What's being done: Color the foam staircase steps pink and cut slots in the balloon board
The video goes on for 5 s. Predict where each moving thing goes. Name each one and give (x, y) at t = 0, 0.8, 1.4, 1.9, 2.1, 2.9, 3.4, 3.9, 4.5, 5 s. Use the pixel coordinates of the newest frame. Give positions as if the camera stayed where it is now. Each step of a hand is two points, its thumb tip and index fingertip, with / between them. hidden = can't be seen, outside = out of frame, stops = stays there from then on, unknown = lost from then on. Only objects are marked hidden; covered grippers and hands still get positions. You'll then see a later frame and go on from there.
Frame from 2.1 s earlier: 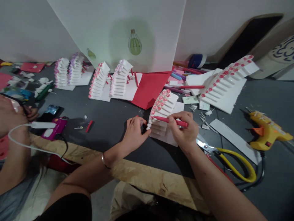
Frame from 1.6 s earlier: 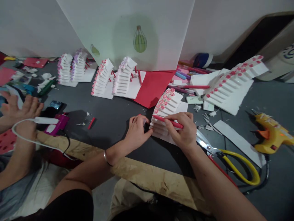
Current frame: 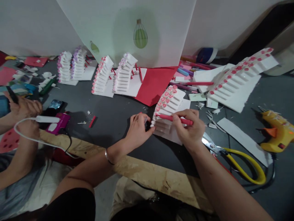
right hand: (173, 116)/(172, 120) (170, 117)/(169, 121) (171, 119)/(171, 124) (171, 120)/(171, 124) (171, 120)/(171, 124) (172, 120)/(172, 126) stops

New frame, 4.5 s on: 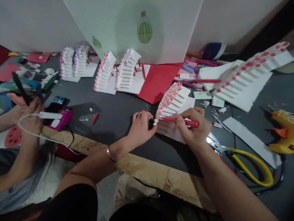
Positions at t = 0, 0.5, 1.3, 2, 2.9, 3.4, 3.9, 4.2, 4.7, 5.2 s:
left hand: (154, 126)/(153, 120) (154, 126)/(152, 120) (158, 131)/(154, 120) (156, 129)/(154, 120) (156, 129)/(153, 120) (156, 131)/(155, 121) (156, 128)/(155, 120) stops

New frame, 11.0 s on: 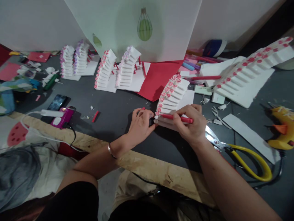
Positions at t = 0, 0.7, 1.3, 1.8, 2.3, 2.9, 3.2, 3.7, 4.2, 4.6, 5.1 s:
pink-red marker pen: (176, 118) (173, 119) (176, 120) (176, 120) (173, 119) (174, 120) (173, 120) (174, 122) (171, 122) (171, 122) (173, 120)
right hand: (174, 114)/(174, 119) (170, 116)/(170, 120) (173, 115)/(173, 121) (173, 116)/(174, 122) (172, 116)/(173, 121) (171, 117)/(173, 122) (170, 117)/(172, 122) (170, 118)/(172, 123) (167, 119)/(170, 124) (168, 118)/(170, 123) (169, 116)/(171, 121)

